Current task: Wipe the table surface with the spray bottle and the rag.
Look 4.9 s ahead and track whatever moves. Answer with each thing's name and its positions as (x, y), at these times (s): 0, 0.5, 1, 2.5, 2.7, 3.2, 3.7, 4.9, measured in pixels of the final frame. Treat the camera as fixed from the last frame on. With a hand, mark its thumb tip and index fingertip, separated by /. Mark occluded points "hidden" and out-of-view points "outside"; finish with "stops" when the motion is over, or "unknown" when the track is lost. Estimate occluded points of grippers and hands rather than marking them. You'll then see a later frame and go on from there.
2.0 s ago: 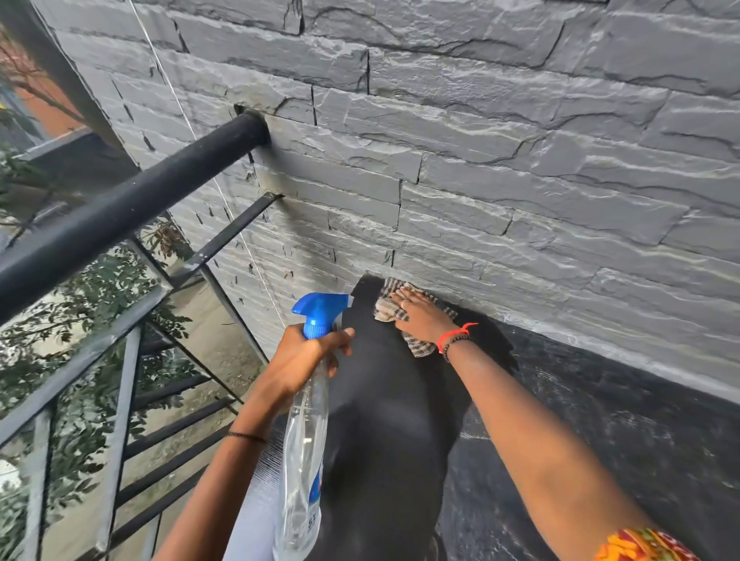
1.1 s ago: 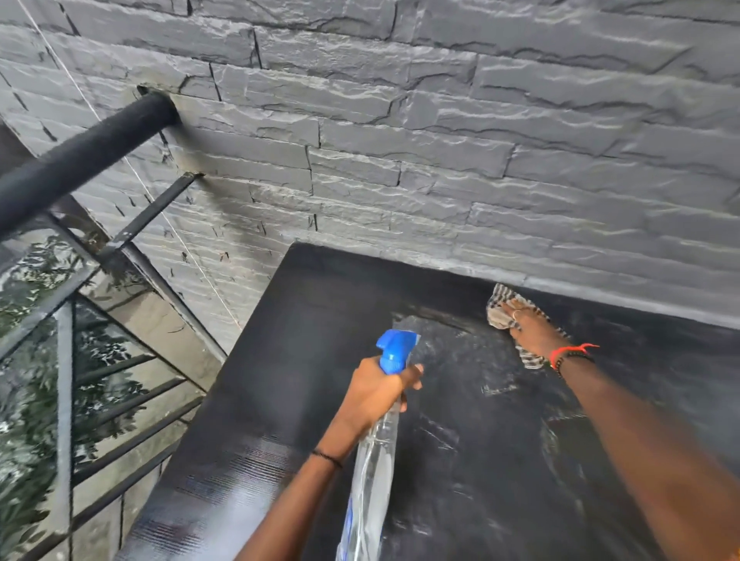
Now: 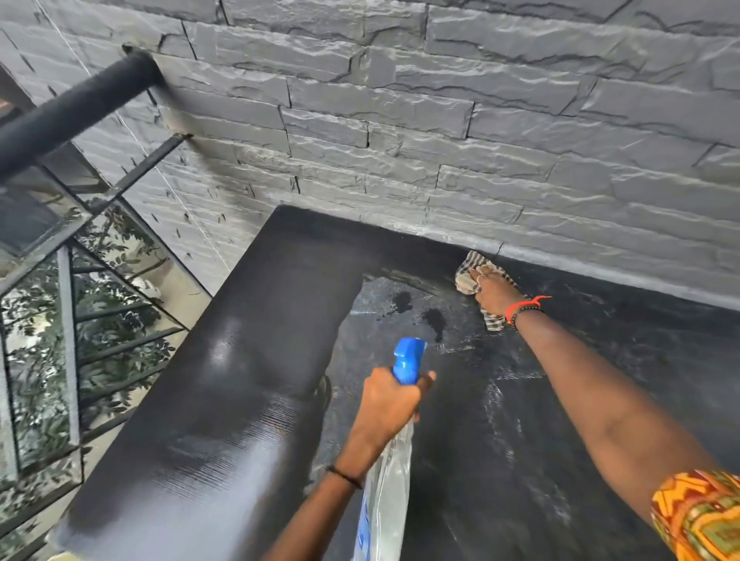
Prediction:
clear spray bottle with blue nozzle: (391, 460) (333, 523) (338, 527) (298, 462) (282, 461) (266, 462) (265, 484) outside
checkered rag: (483, 286) (480, 290) (469, 290) (414, 283) (360, 296) (422, 292) (367, 395) (427, 393)
left hand: (431, 373)/(419, 397) (369, 414)/(361, 441) (381, 433)/(377, 455) (321, 369)/(320, 387) (307, 368)/(305, 387) (288, 368)/(289, 390) (286, 378)/(285, 396) outside
right hand: (483, 288)/(478, 264) (482, 296)/(474, 269) (464, 296)/(456, 274) (412, 284)/(400, 265) (361, 305)/(344, 285) (421, 293)/(408, 273) (380, 408)/(346, 382) (438, 406)/(408, 373)

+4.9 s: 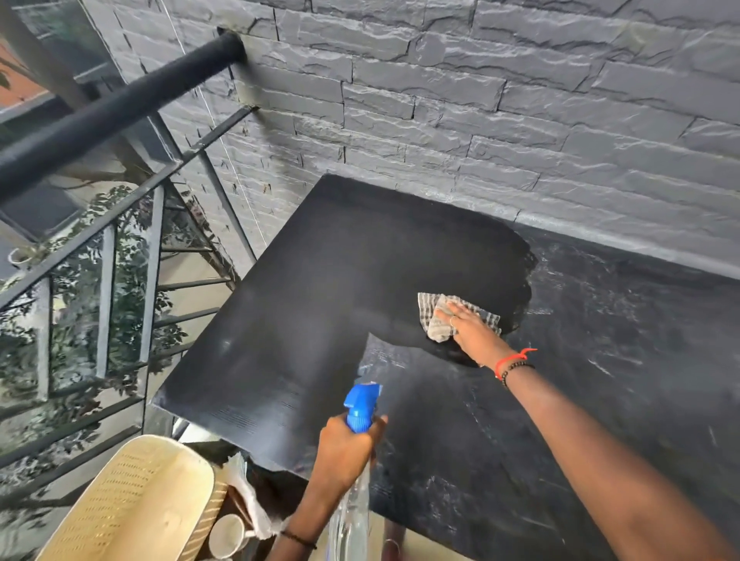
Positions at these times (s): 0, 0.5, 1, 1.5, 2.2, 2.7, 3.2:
clear spray bottle with blue nozzle: (353, 497) outside outside outside (287, 556) (276, 539) (261, 536)
checkered rag: (454, 318) (454, 320) (454, 322) (429, 414) (380, 412) (381, 325) (401, 424)
left hand: (384, 417)/(378, 438) (432, 495)/(416, 522) (361, 535)/(349, 553) (350, 486)/(341, 518) (318, 452)/(313, 476) (306, 441)/(300, 462) (288, 431)/(284, 449)
right hand: (464, 329)/(439, 302) (464, 328)/(440, 303) (464, 330)/(440, 304) (444, 432)/(411, 402) (396, 428)/(362, 395) (385, 335)/(366, 311) (418, 436)/(382, 409)

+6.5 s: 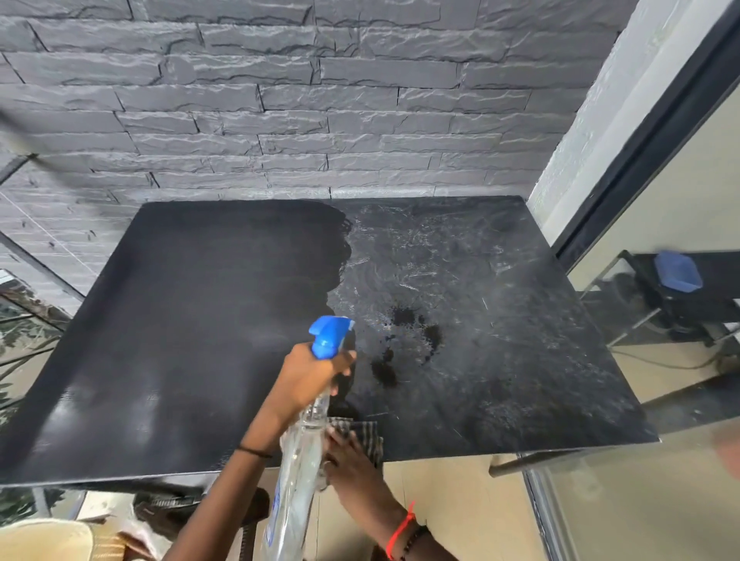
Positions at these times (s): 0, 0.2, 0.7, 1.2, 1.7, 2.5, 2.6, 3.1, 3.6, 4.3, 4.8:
clear spray bottle with blue nozzle: (304, 445) (278, 431) (258, 450) (251, 451) (266, 435) (267, 384) (264, 377) (272, 361) (311, 342) (348, 308) (330, 327)
checkered rag: (350, 445) (393, 427) (351, 426) (396, 360) (425, 379) (411, 374) (419, 345) (354, 356) (406, 352) stops
left hand: (354, 354)/(345, 372) (306, 338)/(303, 349) (278, 357)/(276, 366) (268, 356)/(266, 364) (280, 344)/(278, 353) (278, 304)/(277, 314) (276, 299)/(275, 310) (292, 289)/(290, 300) (339, 275)/(331, 287) (388, 244)/(376, 255) (375, 278)/(368, 285)
right hand: (334, 483)/(318, 482) (404, 453)/(367, 424) (357, 454)/(338, 448) (398, 369)/(377, 342) (437, 386)/(409, 361) (418, 401)/(395, 375) (425, 355)/(403, 333) (364, 390)/(335, 363) (418, 397)/(392, 357) (415, 403)/(392, 361) (412, 401)/(392, 344)

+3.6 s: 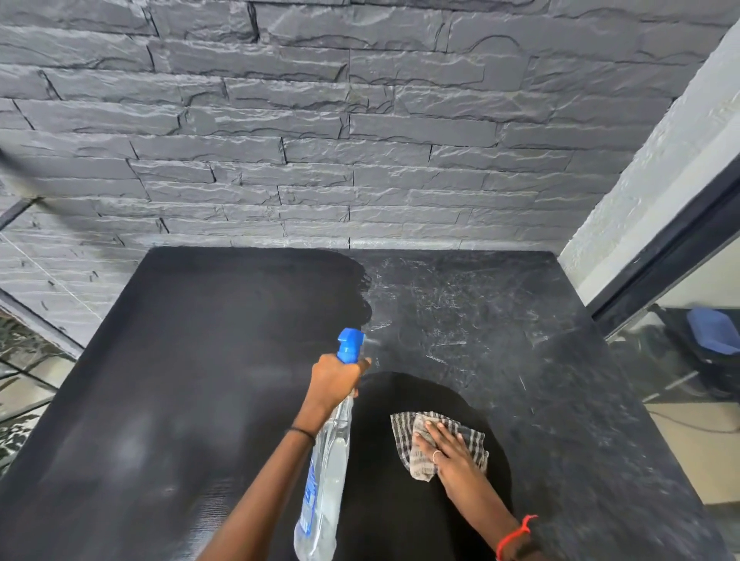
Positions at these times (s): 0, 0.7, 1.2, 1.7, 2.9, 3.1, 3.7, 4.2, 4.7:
clear spray bottle with blue nozzle: (332, 445) (377, 407) (356, 431) (324, 401) (284, 378) (281, 382) (276, 385) (298, 375) (304, 359)
checkered rag: (436, 443) (437, 445) (436, 442) (410, 370) (357, 409) (412, 390) (351, 380) (409, 310) (420, 354)
left hand: (365, 359)/(357, 376) (424, 329)/(411, 342) (409, 369)/(401, 378) (360, 339)/(355, 353) (315, 310)/(311, 324) (309, 309)/(305, 324) (297, 312)/(294, 323) (317, 302)/(314, 314) (321, 291)/(319, 302)
right hand: (452, 504)/(420, 450) (447, 511)/(420, 454) (445, 510)/(421, 434) (412, 376)/(391, 348) (356, 434)/(345, 438) (418, 429)/(398, 403) (355, 398)/(333, 392) (410, 316)/(392, 296) (431, 388)/(405, 358)

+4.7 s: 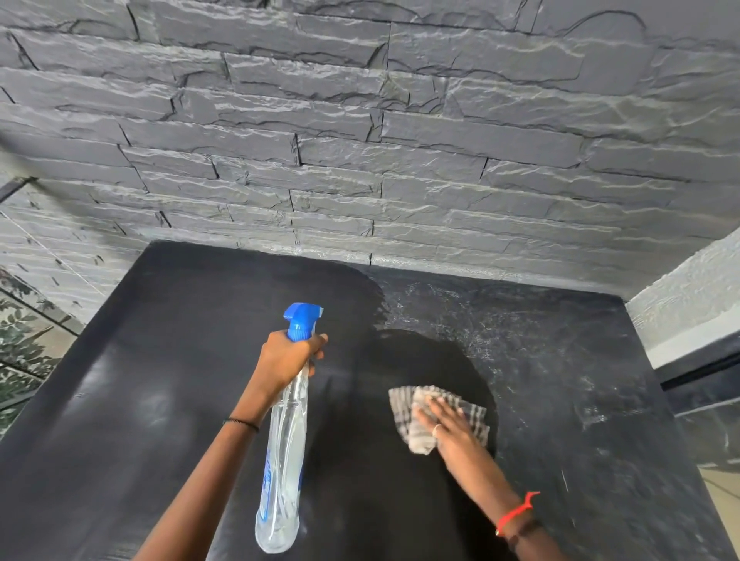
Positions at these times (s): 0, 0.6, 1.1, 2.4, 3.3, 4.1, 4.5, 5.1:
clear spray bottle with blue nozzle: (288, 427) (313, 403) (353, 374) (302, 354) (283, 337) (260, 330) (233, 334) (269, 348)
checkered rag: (436, 418) (383, 363) (428, 389) (420, 286) (408, 286) (357, 289) (288, 269) (459, 290)
left hand: (321, 337)/(317, 352) (346, 323)/(344, 337) (392, 301)/(385, 311) (337, 280)/(333, 296) (306, 265)/(304, 278) (281, 258)/(278, 269) (254, 264)/(251, 275) (291, 275)/(288, 288)
right hand: (445, 464)/(417, 420) (393, 371)/(365, 346) (446, 454)/(413, 408) (415, 287)/(405, 269) (402, 287)/(396, 271) (350, 287)/(346, 273) (282, 267)/(276, 259) (455, 290)/(451, 276)

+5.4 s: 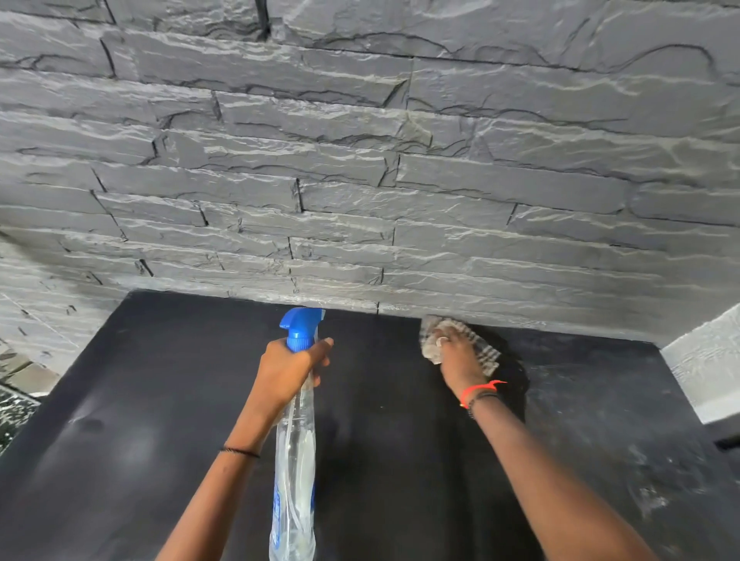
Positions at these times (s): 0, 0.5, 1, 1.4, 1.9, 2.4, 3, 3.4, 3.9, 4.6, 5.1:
clear spray bottle with blue nozzle: (296, 437) (351, 440) (427, 447) (487, 436) (522, 452) (457, 435) (426, 412) (424, 415) (425, 421) (486, 430) (583, 437)
checkered rag: (457, 345) (434, 402) (517, 426) (526, 452) (541, 462) (505, 401) (574, 388) (555, 354) (524, 366) (570, 413) (590, 424)
left hand: (327, 340)/(324, 359) (389, 347)/(383, 363) (482, 361)/(475, 377) (555, 364)/(541, 377) (618, 395)/(595, 397) (515, 355)/(502, 371) (473, 336)/(463, 353) (469, 337)/(459, 352) (474, 342)/(461, 360) (563, 365)/(548, 381) (677, 389)/(659, 398)
right hand: (447, 352)/(443, 333) (437, 408)/(413, 379) (518, 438)/(495, 394) (516, 454)/(501, 413) (510, 455)/(501, 424) (502, 400)/(486, 373) (564, 395)/(554, 363) (550, 349)/(541, 334) (521, 365)/(507, 340) (575, 420)/(551, 384) (574, 420)/(556, 396)

